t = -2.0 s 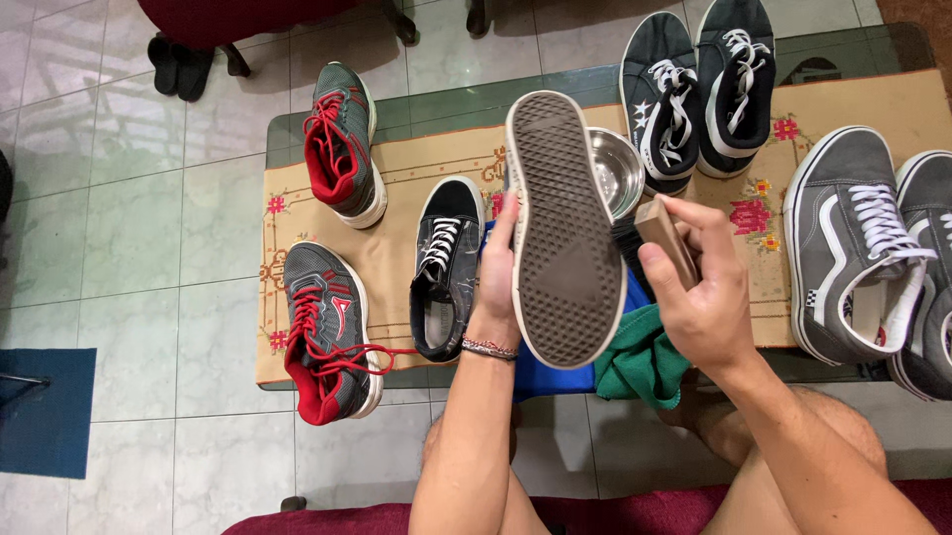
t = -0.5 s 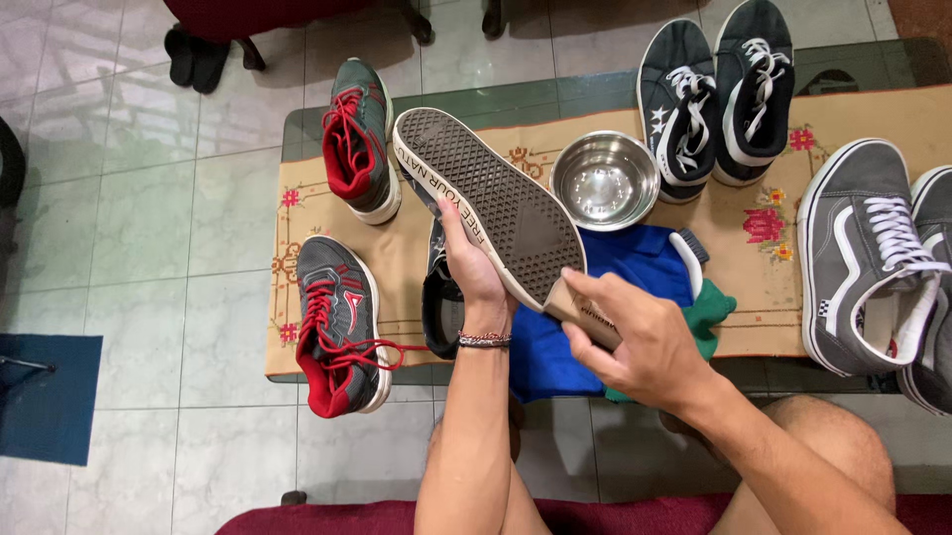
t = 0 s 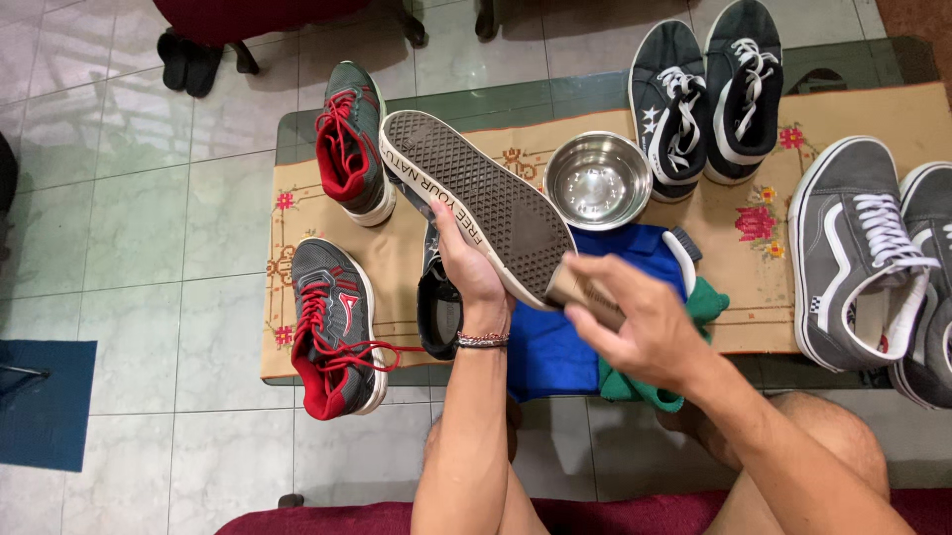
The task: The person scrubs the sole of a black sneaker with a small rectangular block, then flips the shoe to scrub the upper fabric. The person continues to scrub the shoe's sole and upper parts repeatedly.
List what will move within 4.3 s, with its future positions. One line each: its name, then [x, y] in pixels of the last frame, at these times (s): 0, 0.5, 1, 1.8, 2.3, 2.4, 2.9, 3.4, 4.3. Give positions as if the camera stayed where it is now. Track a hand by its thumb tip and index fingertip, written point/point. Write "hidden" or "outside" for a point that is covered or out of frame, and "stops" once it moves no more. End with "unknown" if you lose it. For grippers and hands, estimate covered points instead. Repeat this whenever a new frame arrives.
black sneaker with lettered white sole edge: [480, 207] [475, 207] [465, 209] [462, 212] [472, 214] [482, 213] [500, 214] [495, 210] [531, 205]
wooden block shoe brush: [586, 294] [597, 281] [597, 263] [584, 276] [583, 292] [595, 270] [608, 271] [600, 281] [622, 262]
left hand: [434, 197]/[444, 178] [431, 194]/[436, 178] [425, 203]/[438, 181] [424, 205]/[433, 188] [427, 203]/[450, 182] [439, 198]/[465, 183] [455, 188]/[483, 178] [450, 185]/[474, 175] [492, 193]/[512, 171]
right hand: [572, 310]/[561, 261] [580, 297]/[578, 246] [584, 279]/[589, 229] [570, 283]/[578, 246] [565, 307]/[557, 260] [584, 283]/[578, 237] [593, 285]/[597, 234] [585, 293]/[589, 241] [602, 269]/[618, 216]

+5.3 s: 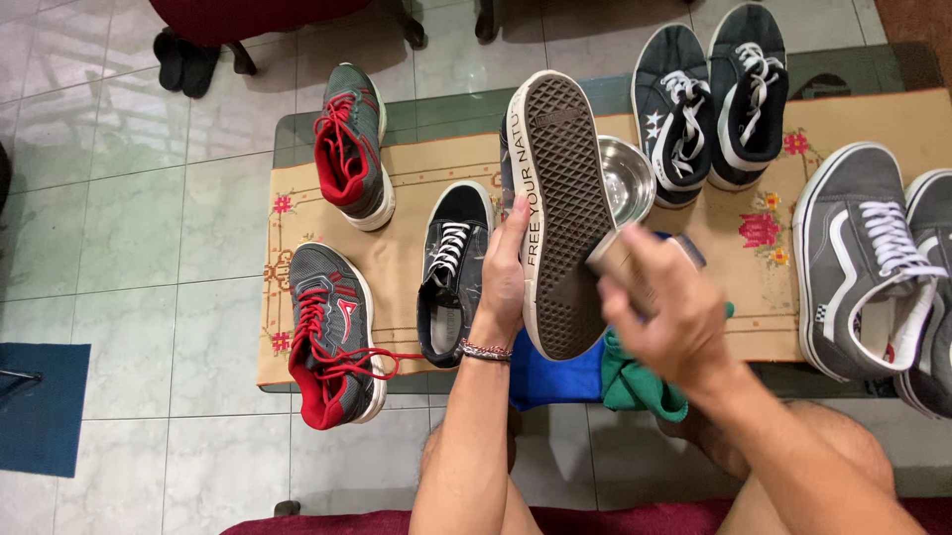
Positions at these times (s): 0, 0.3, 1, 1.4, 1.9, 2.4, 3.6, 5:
black sneaker with lettered white sole edge: [558, 214] [544, 216] [528, 219] [520, 220] [539, 218] [537, 214] [556, 231] [548, 222]
wooden block shoe brush: [626, 270] [629, 264] [614, 263] [609, 275] [609, 261] [618, 252] [628, 265] [610, 260]
left hand: [528, 192]/[558, 208] [512, 197]/[534, 180] [494, 196]/[517, 184] [494, 203]/[512, 188] [522, 192]/[547, 191] [510, 206]/[517, 200] [526, 197]/[555, 201] [524, 183]/[550, 209]
right hand: [602, 281]/[623, 225] [613, 271]/[631, 217] [597, 266]/[611, 222] [590, 280]/[605, 234] [596, 266]/[616, 221] [603, 253]/[624, 215] [615, 271]/[628, 220] [598, 281]/[622, 223]

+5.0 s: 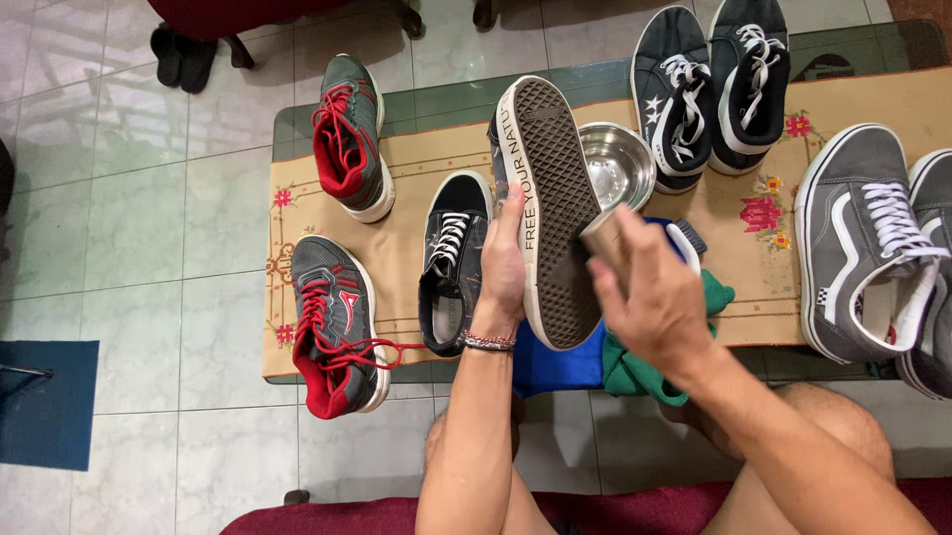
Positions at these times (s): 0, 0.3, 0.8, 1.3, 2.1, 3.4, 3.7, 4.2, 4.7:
black sneaker with lettered white sole edge: [546, 211] [545, 212] [524, 198] [515, 196] [512, 200] [511, 205] [509, 203] [505, 200] [573, 209]
wooden block shoe brush: [608, 248] [623, 241] [570, 317] [572, 321] [608, 253] [601, 269] [601, 270] [601, 273] [644, 210]
left hand: [520, 173]/[547, 198] [514, 186]/[544, 192] [494, 190]/[509, 172] [483, 197]/[494, 177] [497, 200]/[524, 190] [500, 190]/[521, 184] [498, 191]/[513, 182] [492, 190]/[508, 180] [559, 201]/[584, 213]
right hand: [597, 269]/[619, 210] [608, 255]/[641, 200] [565, 348]/[565, 280] [573, 343]/[565, 290] [595, 253]/[617, 243] [585, 275]/[608, 259] [585, 276]/[608, 262] [586, 284]/[609, 266] [637, 205]/[658, 199]

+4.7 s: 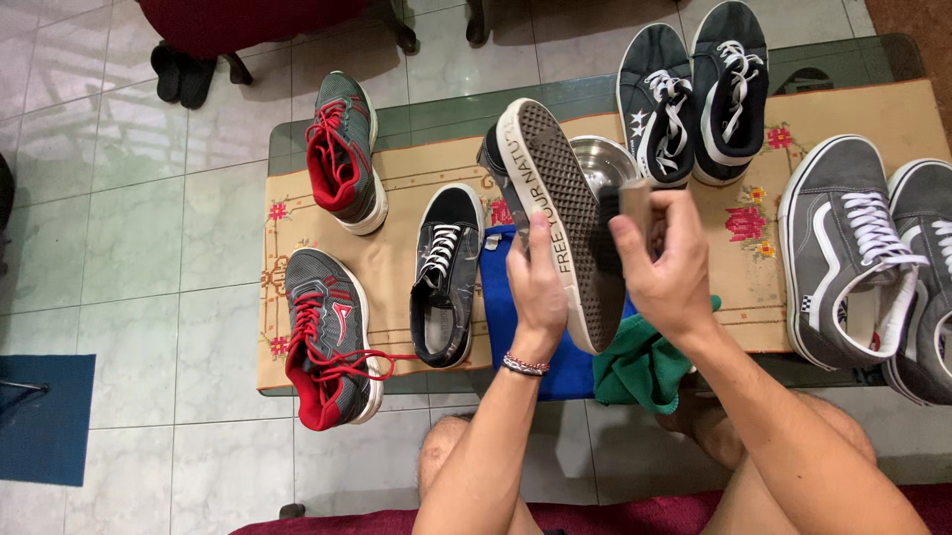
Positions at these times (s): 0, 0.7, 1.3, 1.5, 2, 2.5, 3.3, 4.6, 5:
black sneaker with lettered white sole edge: [558, 220] [509, 219] [495, 218] [529, 220] [499, 216] [506, 204] stops
wooden block shoe brush: [628, 220] [589, 268] [599, 286] [636, 235] [582, 291] [564, 331] [555, 340] [565, 333] [567, 325]
left hand: [543, 212]/[569, 224] [487, 208]/[517, 230] [473, 208]/[504, 214] [512, 212]/[537, 240] [483, 221]/[508, 235] [479, 211]/[493, 185] [481, 213]/[500, 194] [487, 205]/[518, 199] [487, 207]/[517, 197]
right hand: [620, 216]/[641, 210] [571, 274]/[595, 260] [590, 299]/[611, 284] [628, 227]/[640, 233] [569, 307]/[593, 290] [543, 353]/[568, 315] [532, 365]/[549, 323] [555, 340]/[551, 291] [558, 335]/[560, 297]

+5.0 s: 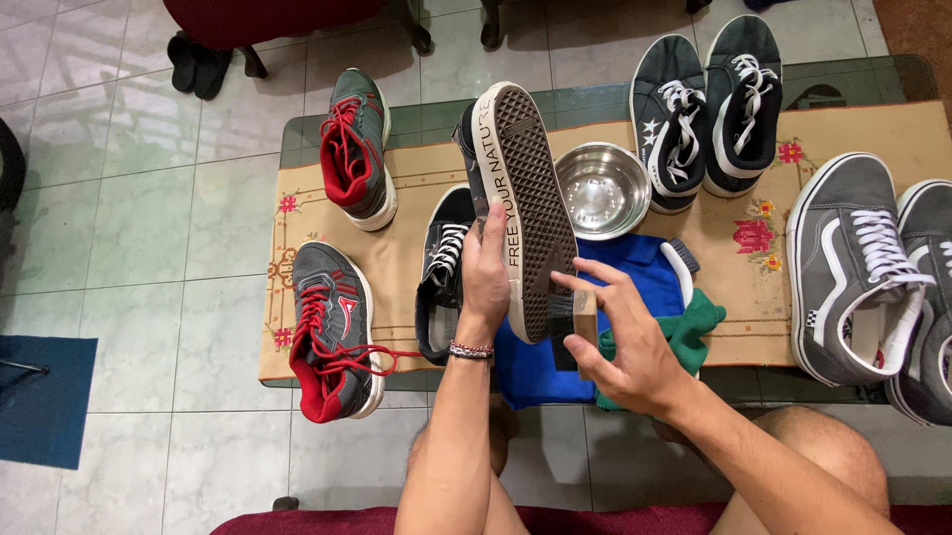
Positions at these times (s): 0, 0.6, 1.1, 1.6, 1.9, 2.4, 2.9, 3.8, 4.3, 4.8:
black sneaker with lettered white sole edge: [521, 208] [561, 237] [589, 273] [583, 256] [585, 252] [594, 254] [599, 254] [606, 254] [610, 263] [606, 263]
wooden block shoe brush: [574, 328] [574, 341] [571, 350] [650, 272] [601, 336] [653, 313] [670, 284] [635, 330] [670, 294] [685, 280]
left hand: [500, 208]/[529, 199] [551, 224]/[565, 257] [590, 247]/[595, 287] [571, 227]/[584, 258] [563, 227]/[577, 252] [566, 241]/[591, 247] [578, 243]/[600, 274] [586, 254]/[588, 289] [593, 255]/[589, 293] [596, 254]/[591, 296]
right hand: [564, 337]/[568, 301] [556, 356]/[564, 318] [566, 364]/[575, 331] [631, 285]/[659, 253] [586, 358]/[597, 316] [633, 325]/[650, 282] [646, 291]/[671, 265] [614, 335]/[630, 304] [643, 302]/[670, 285] [657, 281]/[690, 263]

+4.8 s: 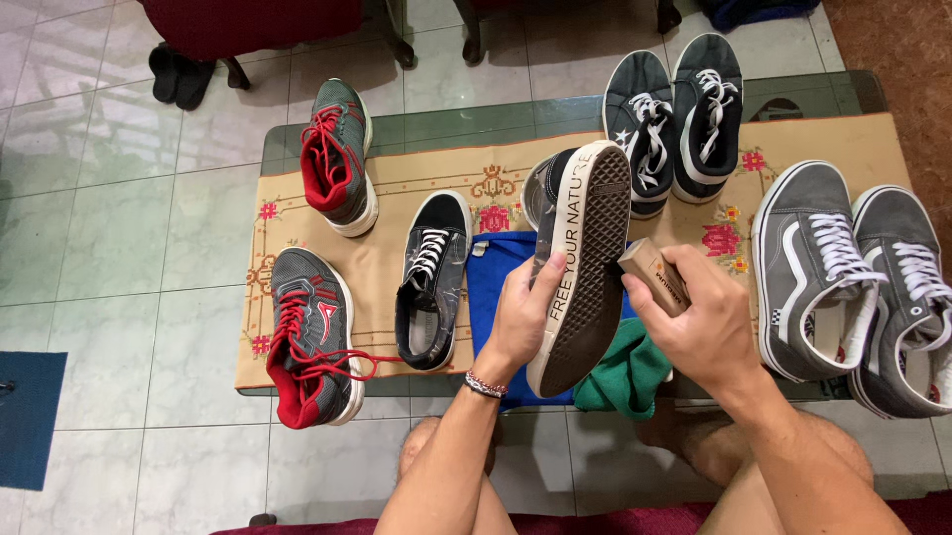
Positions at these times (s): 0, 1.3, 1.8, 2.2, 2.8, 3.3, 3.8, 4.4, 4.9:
black sneaker with lettered white sole edge: [577, 262] [575, 248] [577, 253] [575, 254] [571, 255] [569, 251] [570, 247] [567, 250] [562, 244]
wooden block shoe brush: [653, 278] [614, 294] [605, 310] [590, 319] [638, 254] [598, 291] [589, 295] [631, 241] [597, 285]
left hand: [567, 253]/[563, 294] [557, 246]/[554, 280] [567, 247]/[560, 284] [561, 248]/[557, 283] [564, 246]/[561, 282] [560, 236]/[557, 276] [558, 240]/[554, 274] [563, 240]/[557, 275] [556, 232]/[554, 264]
right hand: [627, 279]/[658, 262] [586, 300]/[613, 281] [572, 313]/[597, 288] [561, 323]/[582, 300] [620, 262]/[644, 245] [572, 312]/[591, 281] [563, 308]/[583, 274] [611, 247]/[637, 227] [576, 291]/[599, 269]

